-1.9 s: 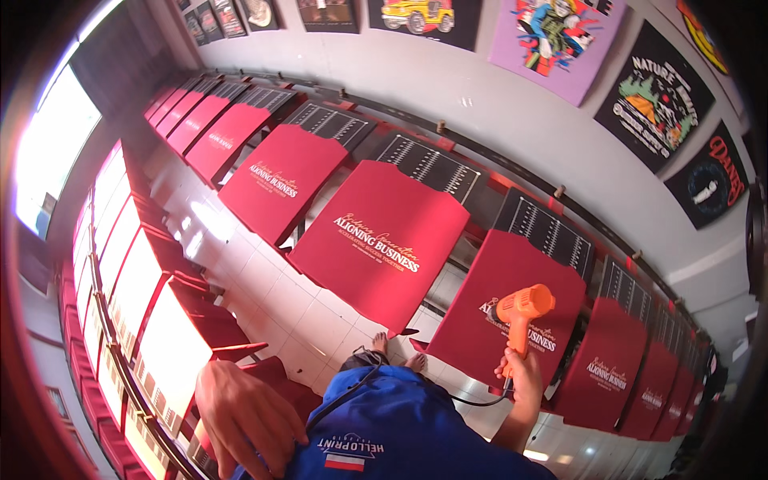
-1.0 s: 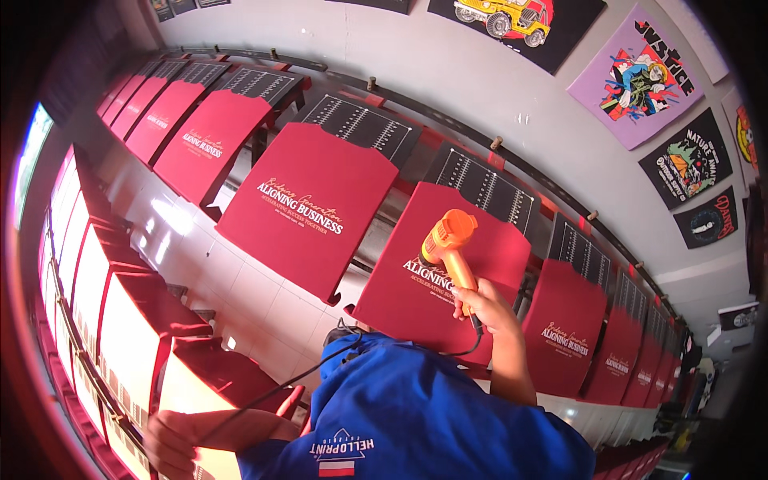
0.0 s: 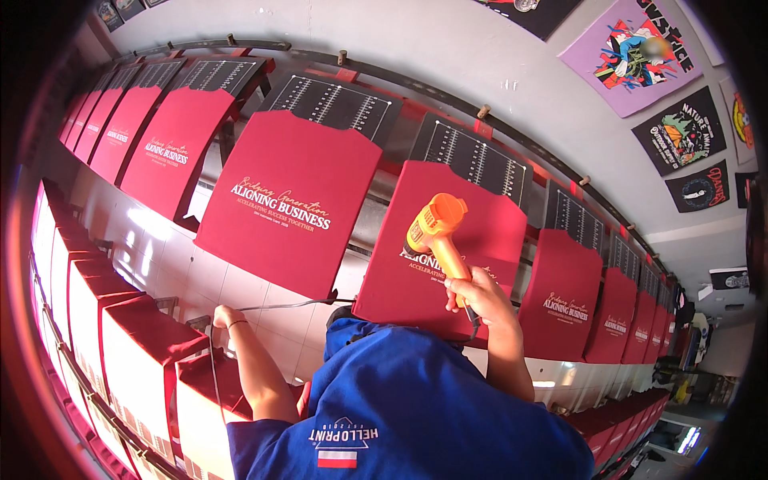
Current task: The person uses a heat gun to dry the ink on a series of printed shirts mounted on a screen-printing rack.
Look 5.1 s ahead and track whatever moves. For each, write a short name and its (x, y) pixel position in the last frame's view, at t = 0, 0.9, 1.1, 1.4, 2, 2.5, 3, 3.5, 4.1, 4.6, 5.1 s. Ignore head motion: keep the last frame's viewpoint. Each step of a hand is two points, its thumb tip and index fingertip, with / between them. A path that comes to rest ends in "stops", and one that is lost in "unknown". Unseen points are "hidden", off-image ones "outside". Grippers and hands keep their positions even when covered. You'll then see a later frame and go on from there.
orange heat gun: (438, 230) (443, 228) (448, 232) (454, 236) (458, 243) (464, 242) (475, 245) (470, 253) (496, 247) (487, 254) (498, 258)
left hand: (227, 316)/(231, 314) (255, 268)/(260, 277) stops
right hand: (443, 283)/(443, 282) (450, 278)/(451, 281) (457, 283)/(456, 281) (463, 288)/(463, 286) (467, 298)/(465, 293) (468, 296)/(467, 288) (479, 295)/(477, 291) (477, 305)/(476, 302) (496, 292)/(495, 292) (490, 303)/(489, 302) (499, 307)/(496, 301)

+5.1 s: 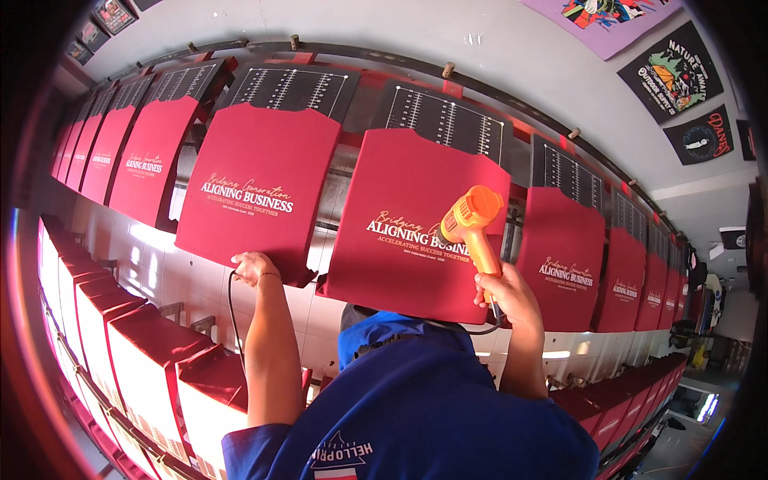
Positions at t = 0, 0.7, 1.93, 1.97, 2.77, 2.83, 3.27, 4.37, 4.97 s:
orange heat gun: (472, 222) (495, 229) (508, 235) (508, 235) (503, 231) (506, 232) (505, 259) (489, 252) (478, 253)
left hand: (234, 257)/(243, 271) (232, 253)/(250, 256) (232, 255)/(245, 257) (232, 255)/(245, 256) (232, 252)/(248, 251) (232, 252)/(247, 251) (232, 253)/(251, 252) (233, 255)/(240, 259) (217, 229)/(208, 251)
right hand: (477, 277)/(476, 270) (491, 278)/(490, 278) (495, 283)/(493, 284) (495, 282)/(494, 284) (490, 279)/(488, 278) (488, 282)/(487, 283) (496, 308)/(492, 303) (481, 306)/(480, 301) (456, 305)/(456, 299)

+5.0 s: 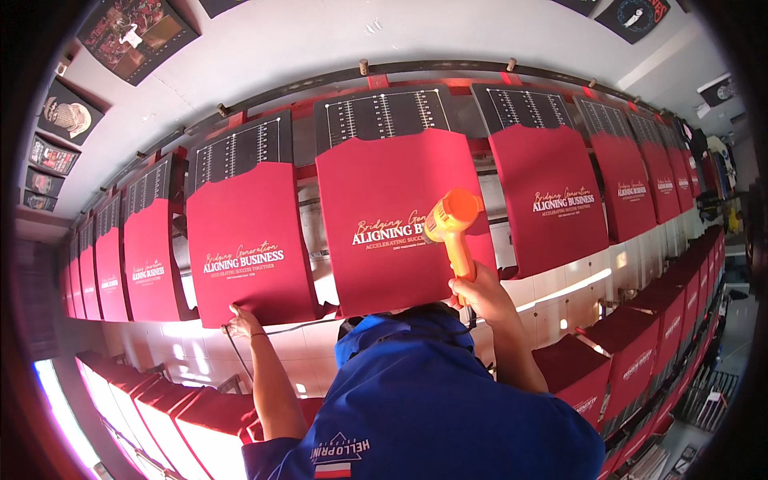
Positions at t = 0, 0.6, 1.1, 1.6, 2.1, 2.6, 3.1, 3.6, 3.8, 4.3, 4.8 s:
orange heat gun: (452, 224) (427, 232) (420, 234) (408, 233) (396, 232) (383, 236) (376, 238) (447, 229) (484, 229) (386, 232) (191, 247)
left hand: (233, 300)/(234, 322) (206, 305)/(205, 326) (208, 306)/(206, 326) (210, 305)/(209, 324) (209, 306)/(207, 326) (209, 307)/(204, 326) (210, 304)/(206, 322) (200, 304)/(206, 324) (200, 301)/(206, 320) (194, 323)/(195, 329) (173, 310)/(169, 307)
right hand: (452, 281)/(451, 275) (427, 289)/(428, 284) (425, 290)/(423, 278) (412, 292)/(412, 279) (401, 294)/(401, 281) (391, 297)/(393, 287) (389, 298)/(394, 292) (437, 284)/(437, 284) (464, 280)/(465, 280) (377, 294)/(385, 284) (205, 288)/(214, 282)

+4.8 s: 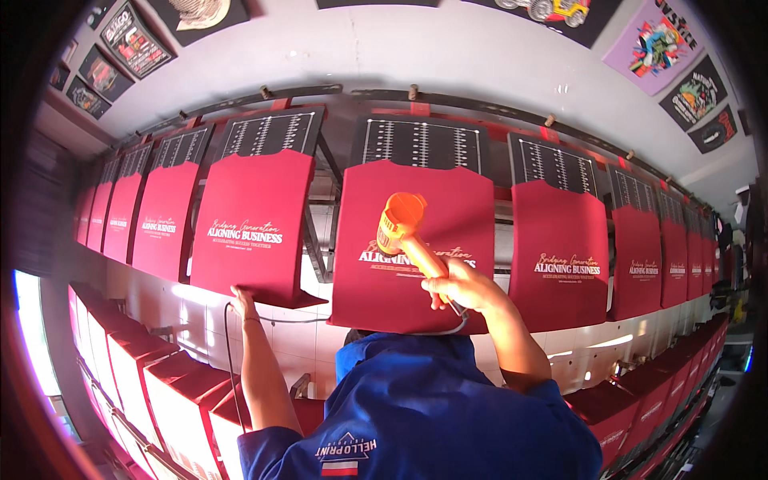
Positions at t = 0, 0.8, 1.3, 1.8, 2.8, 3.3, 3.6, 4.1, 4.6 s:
orange heat gun: (403, 230) (366, 228) (364, 233) (367, 224) (392, 223) (389, 238) (399, 231) (412, 229) (407, 244)
left hand: (240, 288)/(233, 283) (225, 284)/(239, 293) (223, 284)/(237, 291) (224, 285)/(236, 293) (223, 285)/(238, 293) (222, 283)/(235, 295) (232, 284)/(238, 303) (246, 284)/(247, 304) (239, 289)/(249, 304)
right hand: (423, 285)/(425, 279) (379, 285)/(383, 279) (380, 289)/(383, 280) (382, 277)/(386, 272) (399, 281)/(402, 278) (404, 296)/(406, 289) (415, 286)/(415, 278) (426, 286)/(425, 276) (426, 299)/(427, 292)

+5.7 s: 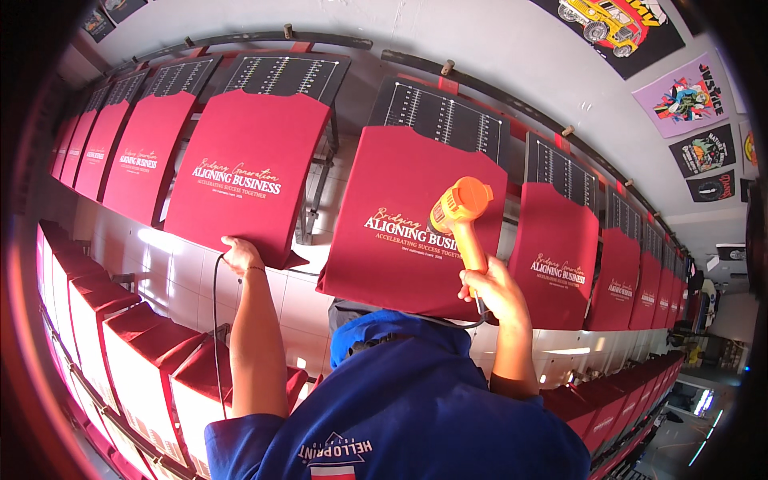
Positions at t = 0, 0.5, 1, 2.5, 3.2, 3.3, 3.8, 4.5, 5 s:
orange heat gun: (461, 215) (468, 220) (484, 225) (506, 234) (501, 252) (506, 254) (497, 253) (489, 250) (476, 245)
right hand: (463, 273)/(463, 270) (470, 277)/(471, 273) (486, 279)/(487, 275) (503, 284)/(503, 284) (503, 305)/(500, 300) (498, 307)/(497, 304) (491, 309)/(488, 298) (486, 305)/(483, 294) (480, 301)/(477, 293)

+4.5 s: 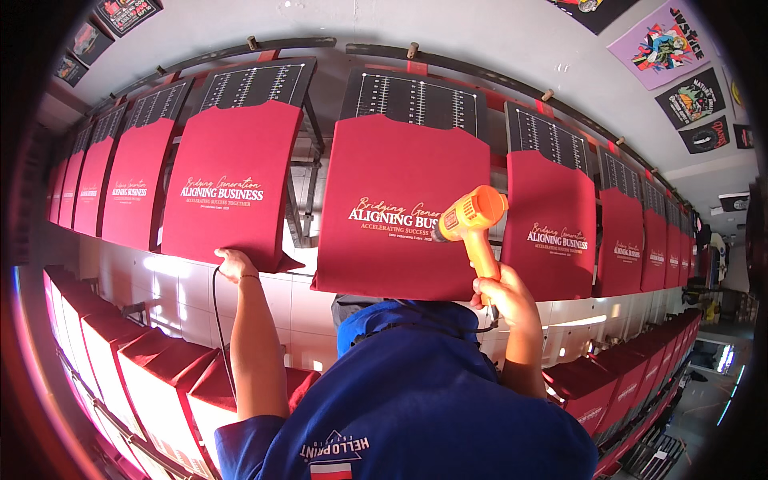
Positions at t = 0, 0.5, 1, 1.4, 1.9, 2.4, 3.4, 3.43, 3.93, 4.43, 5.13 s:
orange heat gun: (472, 223) (456, 220) (448, 217) (436, 215) (419, 214) (416, 212) (389, 213) (387, 213) (377, 215) (365, 215) (369, 211)
left hand: (216, 248)/(235, 261) (211, 254)/(232, 265) (212, 253)/(233, 265) (212, 253)/(232, 265) (213, 256)/(234, 267) (213, 256)/(233, 265) (225, 257)/(235, 260) (224, 256)/(236, 260) (227, 256)/(236, 262) (225, 257)/(225, 261) (183, 270)/(194, 277)
right hand: (477, 281)/(473, 270) (470, 277)/(466, 269) (462, 276)/(459, 266) (453, 274)/(448, 265) (440, 275)/(438, 263) (428, 273)/(428, 267) (383, 274)/(389, 273) (383, 275)/(389, 274) (371, 279)/(378, 277) (364, 277)/(369, 275) (356, 276)/(364, 275)

